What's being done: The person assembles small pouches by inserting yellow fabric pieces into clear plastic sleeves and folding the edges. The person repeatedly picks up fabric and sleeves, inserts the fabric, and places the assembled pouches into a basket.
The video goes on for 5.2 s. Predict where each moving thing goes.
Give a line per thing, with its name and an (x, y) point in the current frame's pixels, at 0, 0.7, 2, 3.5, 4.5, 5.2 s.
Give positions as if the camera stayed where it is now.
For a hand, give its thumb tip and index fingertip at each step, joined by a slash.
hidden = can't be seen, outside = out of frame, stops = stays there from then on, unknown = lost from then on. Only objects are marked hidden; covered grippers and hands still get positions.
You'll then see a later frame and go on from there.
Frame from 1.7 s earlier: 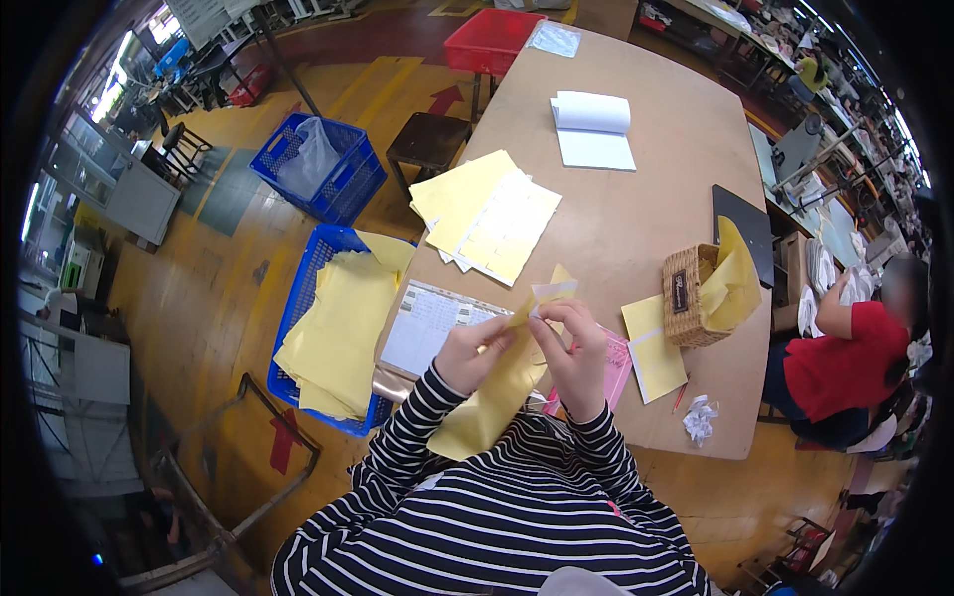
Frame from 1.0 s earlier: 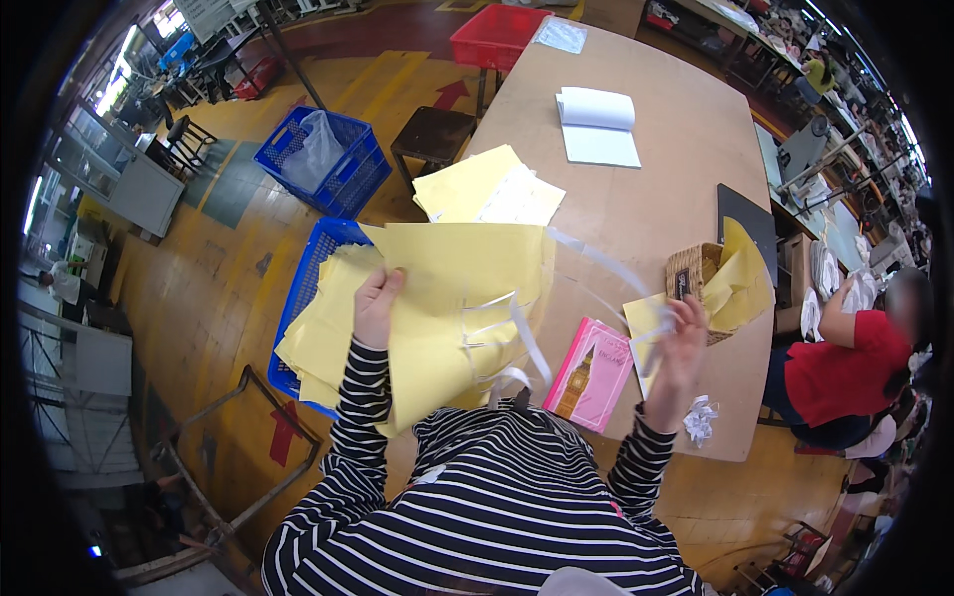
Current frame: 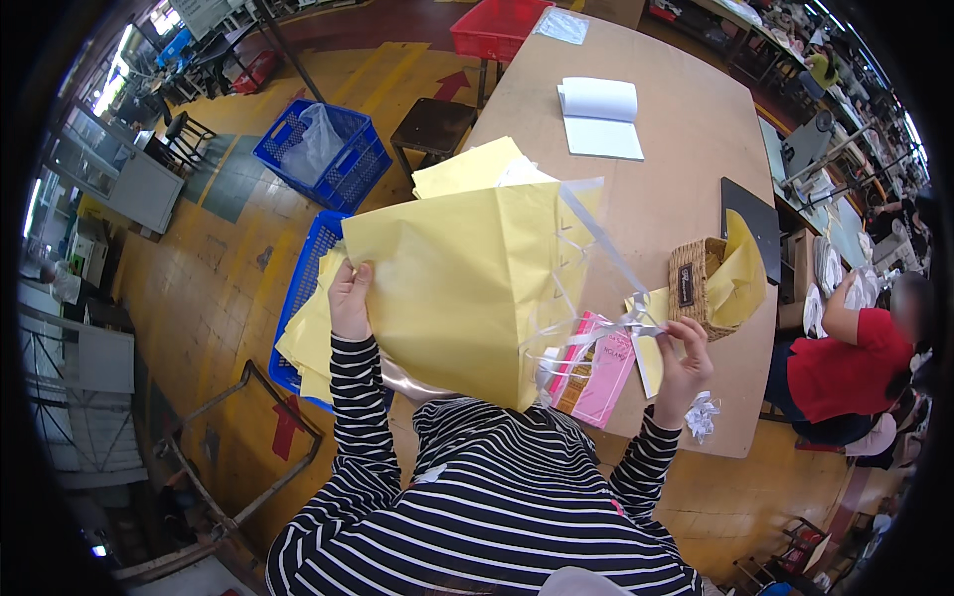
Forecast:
yellow backing sheet: (462, 291) (481, 297) (476, 329) (497, 353) (512, 295) (507, 321)
white sticker trim strips: (634, 316) (680, 324) (567, 288) (539, 344) (600, 346) (572, 326)
left hand: (363, 264)/(372, 246) (312, 279)/(316, 261) (390, 283)/(361, 258) (508, 346)/(523, 322) (407, 265)/(417, 265) (452, 296)/(466, 300)
right hand: (661, 336)/(668, 327) (766, 358)/(777, 352) (549, 297)/(549, 289) (554, 340)/(541, 318) (629, 365)/(639, 358) (582, 336)/(593, 288)

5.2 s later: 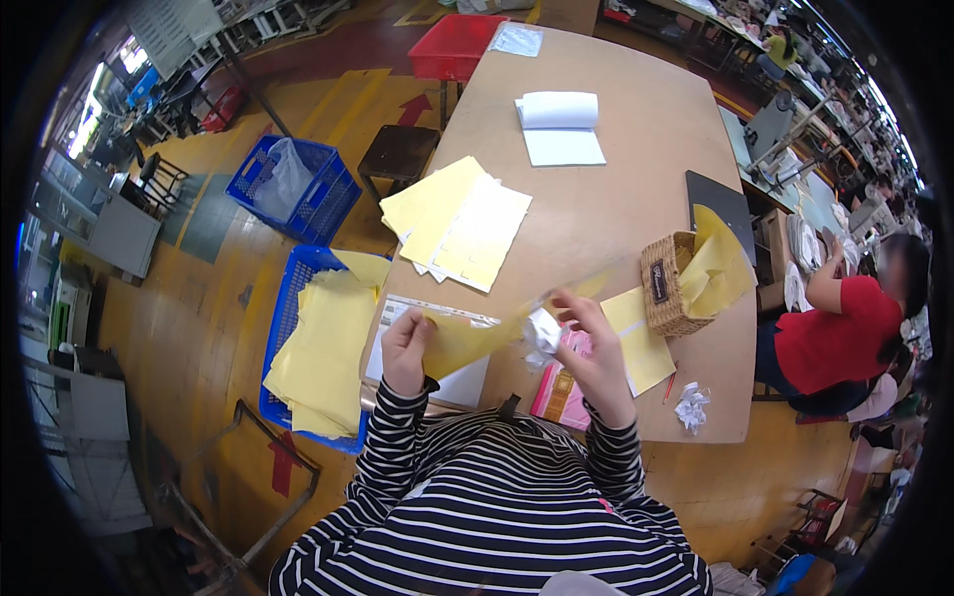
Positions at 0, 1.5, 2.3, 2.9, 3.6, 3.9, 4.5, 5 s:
yellow backing sheet: (480, 337) (486, 359) (515, 353) (504, 354) (494, 345) (522, 350) (516, 355) (547, 333)
white sticker trim strips: (543, 335) (675, 346) (528, 377) (551, 385) (706, 376) (600, 393) (562, 356) (725, 398)
left hand: (424, 318)/(439, 321) (422, 363)/(442, 347) (490, 389)/(494, 360) (485, 354)/(492, 334) (424, 338)/(434, 323) (452, 351)/(462, 340) (465, 337)/(469, 328) (403, 300)/(402, 316)
right hand: (554, 343)/(560, 295) (731, 337)/(718, 326) (532, 370)/(524, 332) (554, 375)/(557, 364) (746, 381)/(748, 350) (618, 380)/(681, 305) (582, 350)/(579, 334) (751, 415)/(753, 407)

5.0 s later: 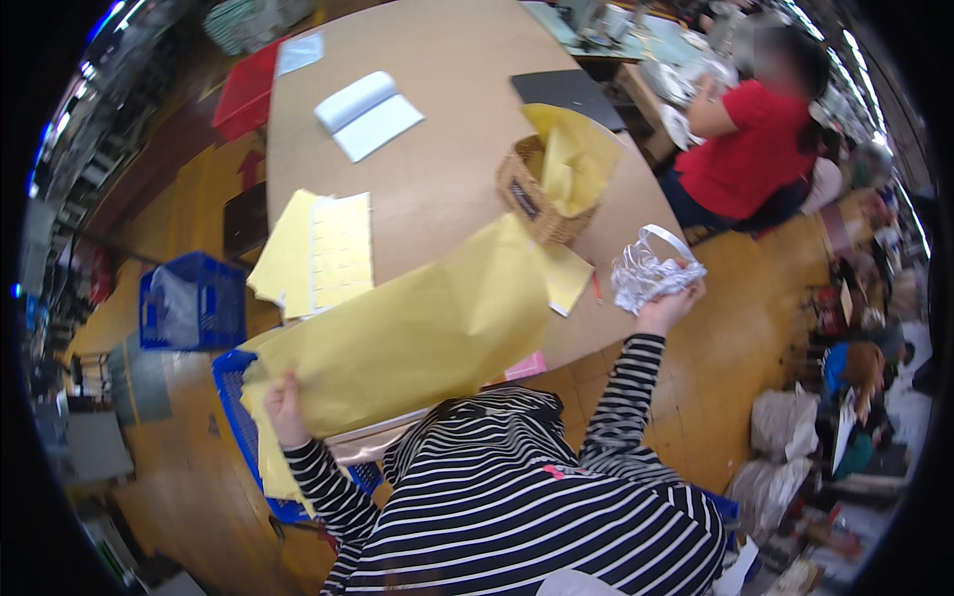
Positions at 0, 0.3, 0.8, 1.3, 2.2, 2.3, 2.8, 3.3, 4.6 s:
yellow backing sheet: (410, 331) (367, 335) (317, 306) (286, 391) (290, 446) (295, 439) stops
white sticker trim strips: (656, 271) (649, 287) (627, 290) (631, 287) (625, 294) stops
yellow sheet with white trim: (341, 249) (341, 249) (341, 249) (341, 249) (341, 249) (341, 249) (341, 249) (341, 249) (409, 276)
left hand: (290, 371)/(298, 384) (247, 381)/(256, 371) (220, 430)/(227, 424) (322, 461)/(333, 465) (285, 487)/(279, 480) (281, 486)/(286, 489) (312, 422)/(285, 419) (343, 303)/(322, 301) (385, 315)/(386, 310)
right hand: (692, 275)/(689, 266) (683, 296)/(682, 294) (631, 299)/(635, 301) (626, 277)/(634, 271) (642, 263)/(652, 251) (637, 257)/(642, 245) (602, 244)/(602, 232) (602, 303)/(603, 295) (394, 324)/(396, 321)

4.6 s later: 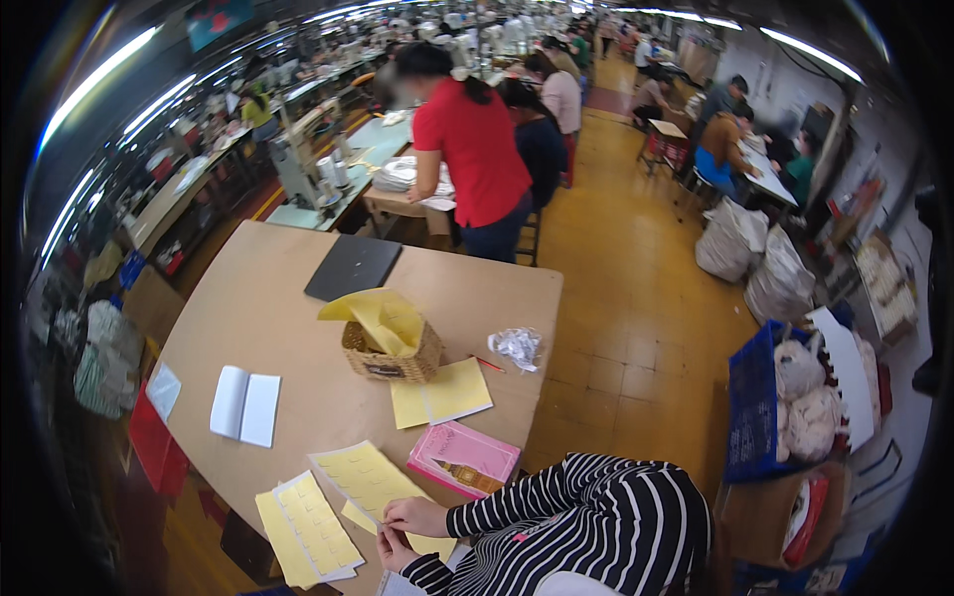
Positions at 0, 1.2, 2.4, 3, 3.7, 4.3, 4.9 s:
yellow sheet with white trim: (373, 489) (391, 491) (421, 532) (412, 539) (422, 541) (417, 537) (426, 544)
left hand: (383, 526)/(381, 523) (399, 528)/(394, 524) (404, 571)/(383, 560) (390, 574)/(378, 558) (385, 570)/(379, 559) (376, 571)/(374, 563) (387, 572)/(384, 565)
right hand: (391, 526)/(391, 523) (406, 527)/(405, 522) (403, 562)/(403, 565) (390, 568)/(392, 566) (391, 561)/(393, 562) (391, 552)/(388, 547) (402, 557)/(391, 551)

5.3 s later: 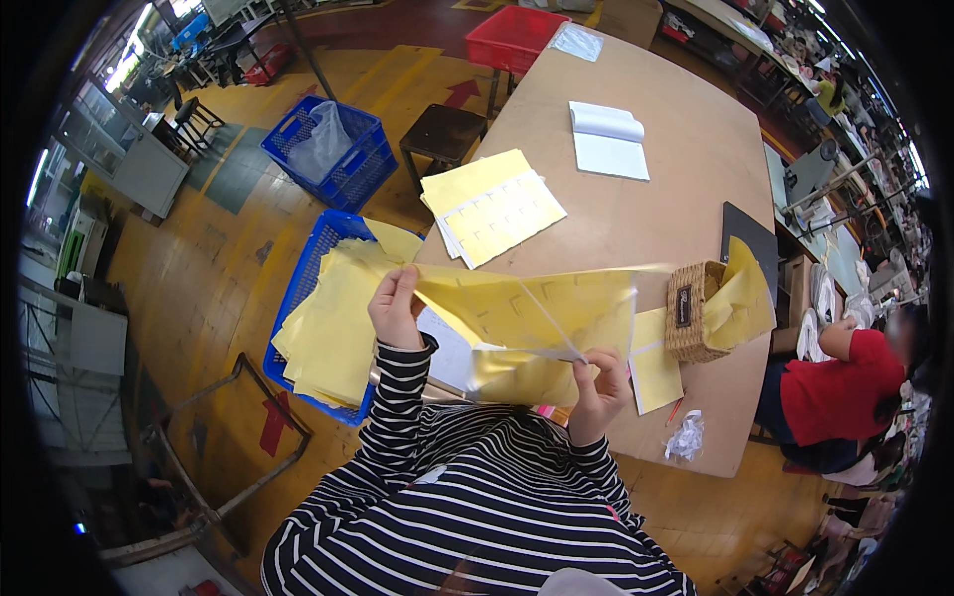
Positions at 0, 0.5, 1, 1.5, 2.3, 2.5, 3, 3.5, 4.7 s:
yellow sheet with white trim: (534, 325) (557, 346) (547, 326) (568, 348) (567, 355) (579, 350) (544, 342) (529, 341) (482, 298)
left hand: (406, 270)/(415, 268) (500, 311)/(505, 310) (442, 287)/(451, 287) (454, 325)/(462, 325) (446, 325)/(460, 331) (493, 358)/(518, 371) (514, 329)/(524, 312) (477, 309)/(486, 297) (394, 284)/(398, 273)
right hand: (577, 363)/(583, 360) (555, 341)/(562, 339) (565, 363)/(567, 352) (602, 314)/(584, 333) (585, 328)/(582, 328) (568, 341)/(573, 334) (539, 354)/(537, 350) (547, 376)/(539, 341) (570, 310)/(573, 288)

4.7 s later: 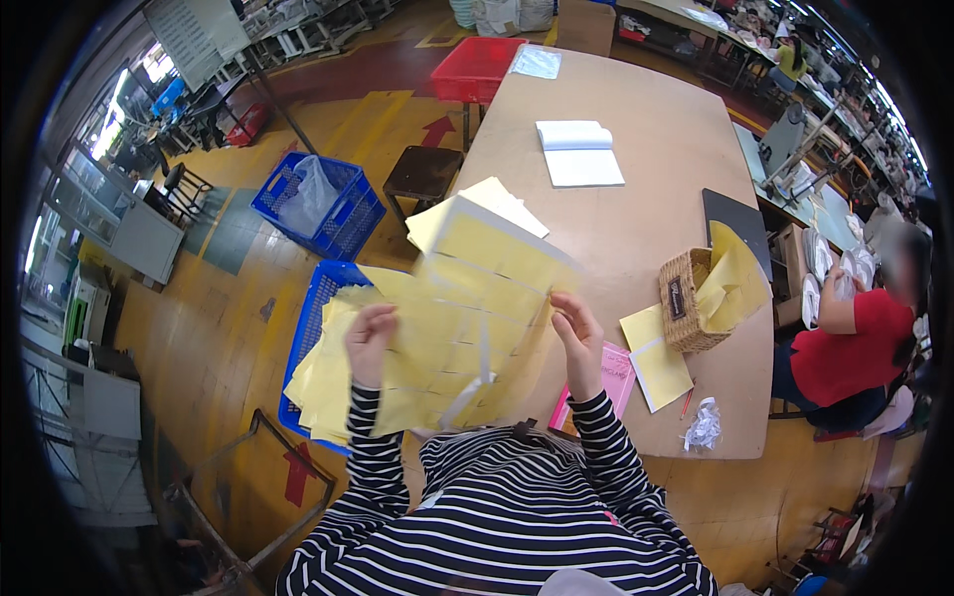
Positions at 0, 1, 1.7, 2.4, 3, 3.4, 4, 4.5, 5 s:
yellow sheet with white trim: (470, 320) (517, 332) (529, 329) (532, 342) (549, 339) (510, 362) (511, 349) (480, 355) (478, 346)
left hand: (387, 319)/(389, 309) (477, 293)/(481, 283) (451, 274)/(468, 266) (441, 308)/(450, 313) (496, 347)/(500, 310) (471, 340)/(481, 332) (495, 343)/(500, 329) (456, 330)/(469, 315) (454, 346)/(475, 330)
right hand: (556, 319)/(555, 298) (538, 322)/(536, 318) (524, 367)/(531, 367) (559, 322)/(546, 325) (500, 345)/(504, 331) (512, 369)/(511, 356) (532, 386)/(516, 341) (538, 383)/(528, 348) (575, 361)/(584, 351)

